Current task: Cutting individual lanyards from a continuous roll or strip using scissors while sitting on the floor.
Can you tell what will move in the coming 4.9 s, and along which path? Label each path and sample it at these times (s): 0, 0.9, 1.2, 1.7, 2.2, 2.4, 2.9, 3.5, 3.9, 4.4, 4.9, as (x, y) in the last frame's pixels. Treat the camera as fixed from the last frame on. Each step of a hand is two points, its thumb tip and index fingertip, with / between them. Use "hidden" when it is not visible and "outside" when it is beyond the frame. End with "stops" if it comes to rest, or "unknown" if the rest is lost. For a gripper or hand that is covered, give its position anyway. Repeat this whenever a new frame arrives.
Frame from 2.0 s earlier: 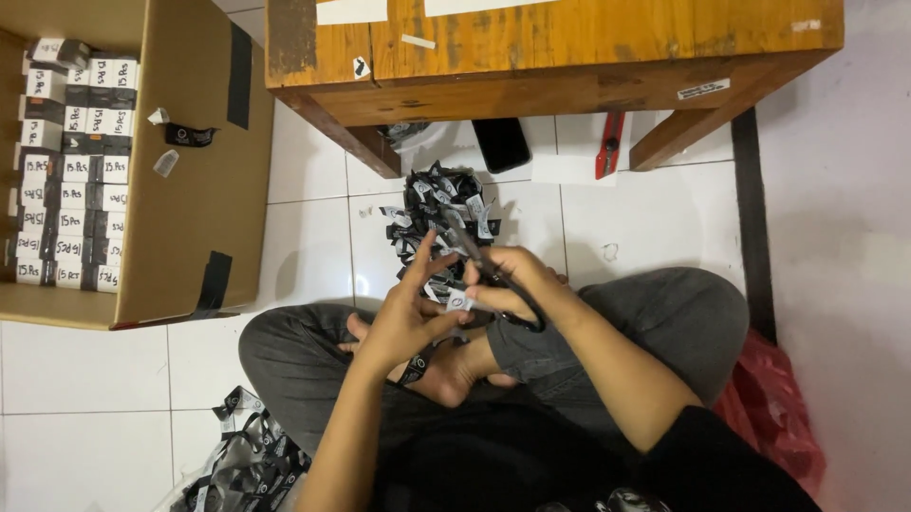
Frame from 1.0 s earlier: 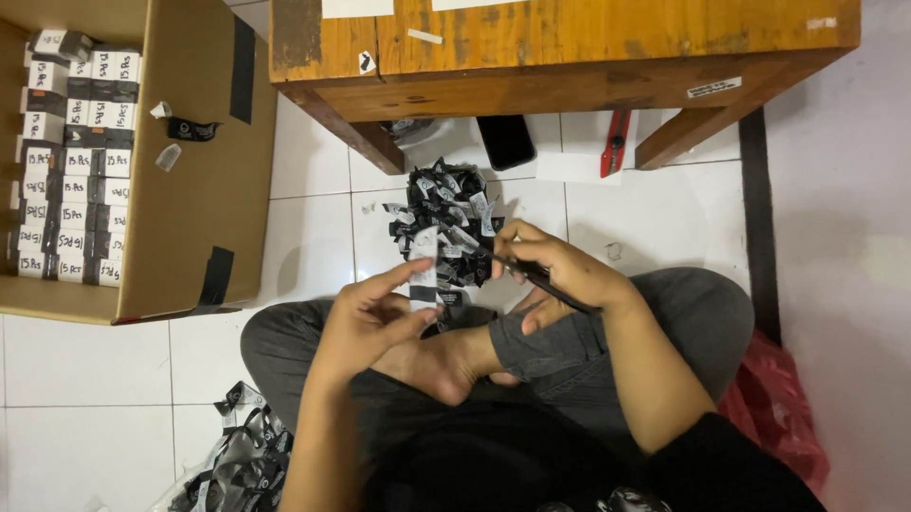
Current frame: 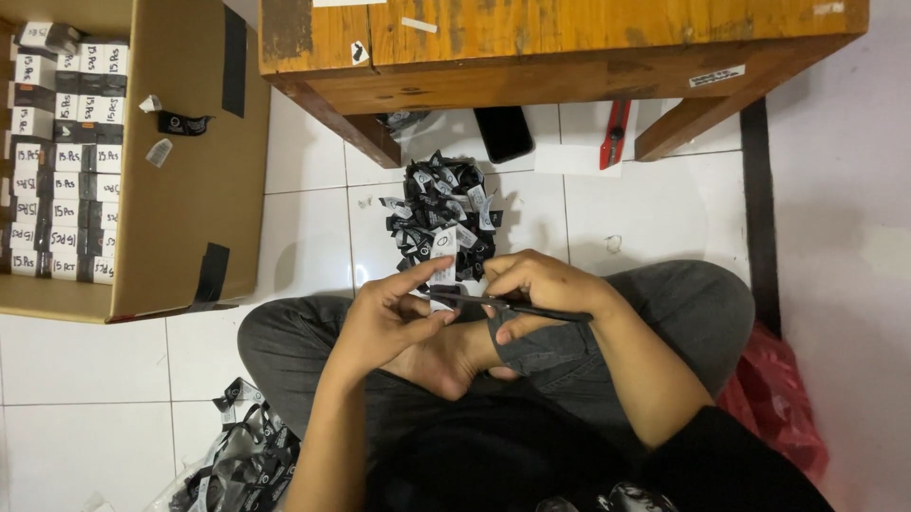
black scissors: (512, 306) (489, 263) (514, 243) (517, 260) (503, 309) (501, 314) (499, 314) (489, 264) (486, 275) (516, 247) (538, 259)
short black-and-white label strip: (444, 284) (459, 297) (475, 301) (417, 292) (427, 297) (443, 301) (445, 307) (438, 293) (458, 305) (477, 315) (426, 286)
left hand: (449, 323)/(446, 263) (462, 317)/(434, 229) (474, 336)/(481, 289) (425, 328)/(425, 256) (435, 332)/(436, 259) (447, 332)/(456, 265) (445, 335)/(456, 269) (440, 311)/(430, 210) (458, 309)/(403, 209) (469, 346)/(482, 283) (435, 319)/(428, 242)
right hand: (496, 347)/(492, 320) (468, 291)/(474, 280) (488, 264)/(492, 251) (516, 333)/(480, 257) (500, 364)/(466, 315) (501, 366)/(458, 309) (520, 367)/(485, 326) (483, 320)/(481, 288) (467, 304)/(470, 288) (488, 268)/(498, 251) (521, 326)/(500, 259)

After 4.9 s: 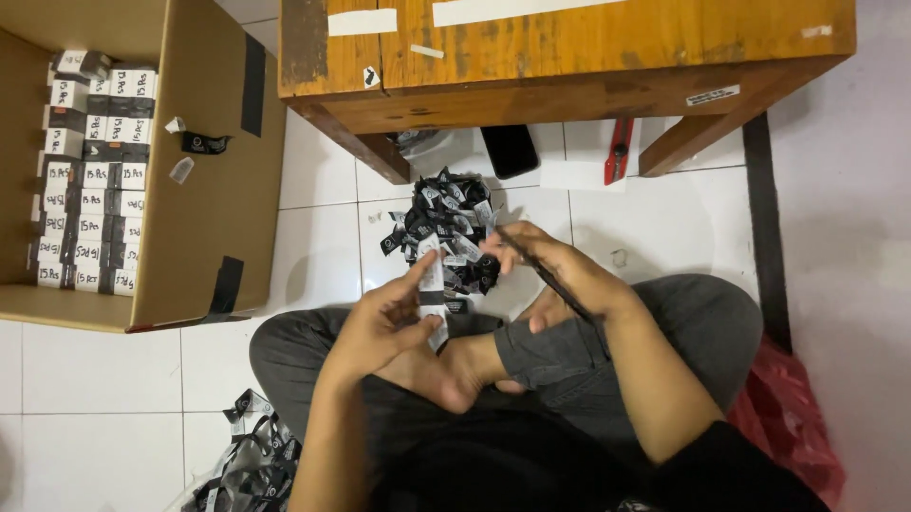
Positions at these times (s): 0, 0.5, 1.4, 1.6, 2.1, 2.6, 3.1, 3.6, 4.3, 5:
black scissors: (541, 270) (525, 313) (516, 319) (514, 320) (526, 249) (534, 219) (528, 229) (557, 224) (552, 227) (548, 231)
short black-and-white label strip: (433, 296) (444, 307) (456, 313) (455, 315) hidden hidden hidden hidden hidden hidden
pile of cut labels: (447, 228) (447, 228) (447, 228) (447, 228) (447, 228) (445, 226) (463, 218) (458, 230) stops
left hand: (442, 328)/(435, 254) (448, 344)/(445, 270) (458, 345)/(460, 271) (456, 347)/(455, 266) (442, 248)/(442, 212) (461, 283)/(435, 203) (470, 262)/(476, 200) (456, 304)/(427, 219) (432, 266)/(432, 263) (469, 298)/(445, 278)
right hand: (524, 334)/(504, 271) (509, 355)/(491, 326) (494, 356)/(501, 339) (494, 358)/(513, 341) (507, 271)/(515, 266) (510, 227)/(515, 216) (509, 240)/(520, 226) (536, 220)/(543, 217) (532, 229)/(542, 224) (532, 236)/(541, 226)

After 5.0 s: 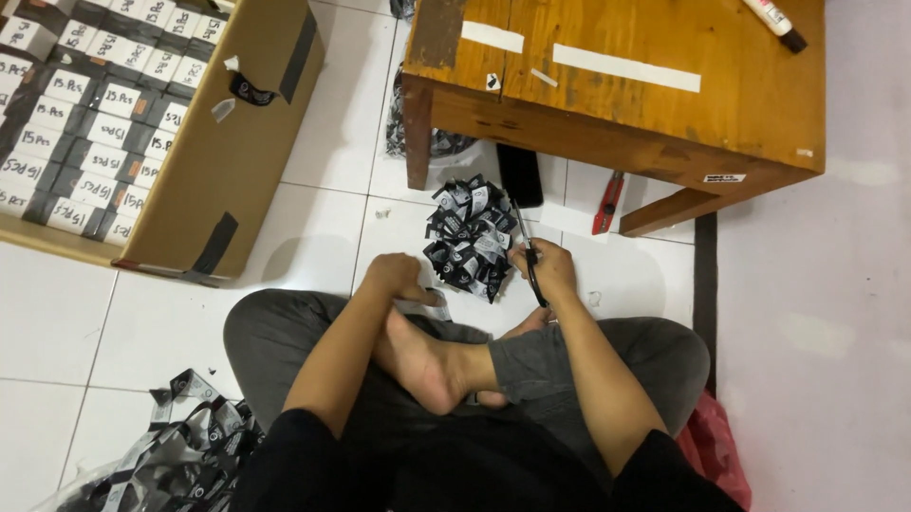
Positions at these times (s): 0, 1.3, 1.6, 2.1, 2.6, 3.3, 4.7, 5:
pile of cut labels: (471, 236) (471, 236) (471, 236) (476, 229) (461, 229) (454, 228) (434, 239) (434, 239)
long black-and-white label strip: (192, 448) (192, 448) (192, 448) (192, 448) (192, 448) (192, 448) (176, 511) (176, 452)
left hand: (436, 304)/(410, 281) (397, 238)/(394, 229) (401, 215)/(393, 216) (504, 245)/(479, 192) (481, 249)/(486, 217) (482, 252)/(484, 219) (201, 361)/(201, 370) (351, 326)/(339, 317)
right hand: (516, 257)/(523, 251) (511, 263)/(522, 251) (521, 255)/(528, 249) (521, 250)/(527, 251) (522, 247)/(527, 245) (517, 250)/(524, 248) (515, 264)/(531, 257) (525, 280)/(545, 271)

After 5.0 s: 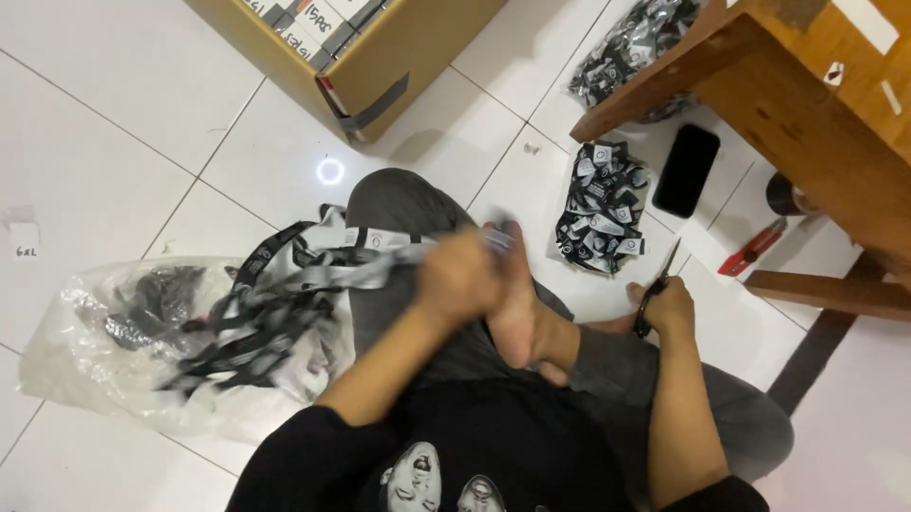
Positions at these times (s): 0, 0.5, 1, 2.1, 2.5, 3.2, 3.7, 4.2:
long black-and-white label strip: (292, 296) (349, 282) (368, 284) (337, 265) (343, 315) (384, 245) (330, 197) (321, 155)
left hand: (499, 258)/(487, 241) (613, 341)/(607, 339) (584, 297)/(559, 298) unknown
right hand: (639, 288)/(660, 289) (633, 303)/(658, 289) (571, 315)/(572, 297) (844, 360)/(845, 362) (801, 318)/(778, 324) (601, 336)/(593, 356) (708, 384)/(702, 380) (569, 333)/(561, 347)

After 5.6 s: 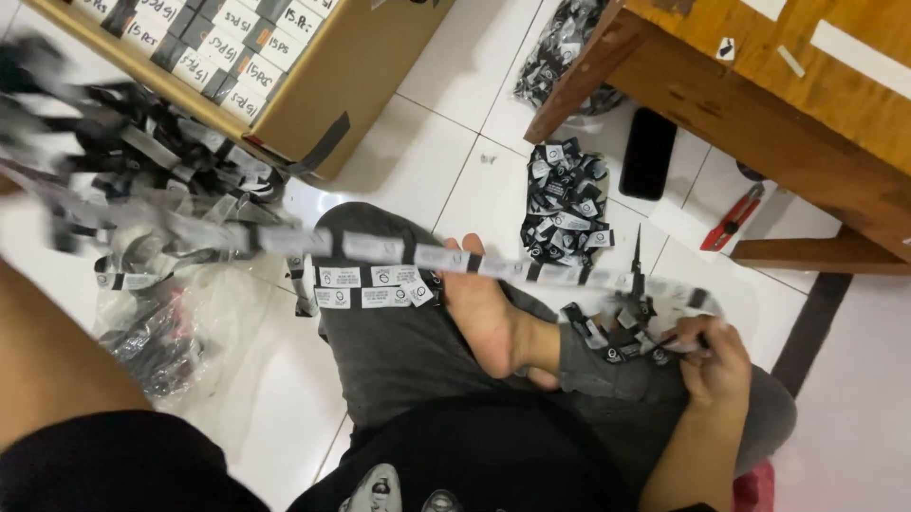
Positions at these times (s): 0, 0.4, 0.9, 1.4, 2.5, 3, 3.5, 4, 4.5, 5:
long black-and-white label strip: (235, 235) (256, 255) (293, 272) (300, 278) (322, 293) (316, 294) (327, 289) (337, 285) (342, 290) (334, 284)
left hand: (47, 186)/(22, 148) (486, 432)/(516, 316) (408, 293)/(421, 268) (153, 243)/(154, 208) (566, 301)/(592, 288) (567, 280)/(608, 259) (556, 283)/(596, 294) (552, 283)/(591, 294) (561, 287)/(577, 287) (544, 273)/(542, 284)
right hand: (720, 323)/(694, 334) (537, 424)/(531, 421) (616, 385)/(610, 348) (621, 349)/(611, 342) (622, 278)/(631, 262) (558, 313)/(561, 316) (633, 274)/(622, 247) (654, 253)/(653, 245) (628, 295)/(636, 273) (646, 288)/(654, 268)

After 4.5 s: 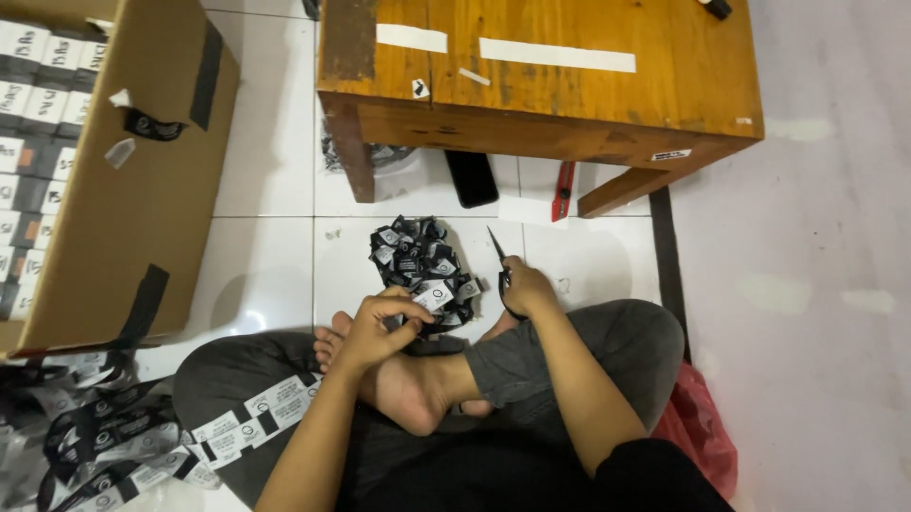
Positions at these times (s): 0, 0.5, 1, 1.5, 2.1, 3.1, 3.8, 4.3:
black scissors: (505, 272) (507, 267) (481, 304) (449, 348) (441, 333) (450, 329) (490, 285) (502, 263)
long black-and-white label strip: (199, 444) (194, 441) (182, 450) (188, 450) (201, 447) (205, 445) (193, 447) (198, 453)
left hand: (419, 326)/(430, 320) (400, 322)/(402, 332) (397, 297)/(364, 327) (385, 296)/(351, 330) (405, 304)/(372, 334) (413, 304)/(377, 333) (440, 332)/(452, 326) (437, 354)/(458, 324)
right hand: (508, 291)/(508, 269) (515, 280)/(516, 258) (475, 306)/(488, 273) (474, 358)/(420, 334) (456, 341)/(421, 344) (458, 335)/(438, 350) (461, 290)/(460, 283) (474, 276)/(475, 268)

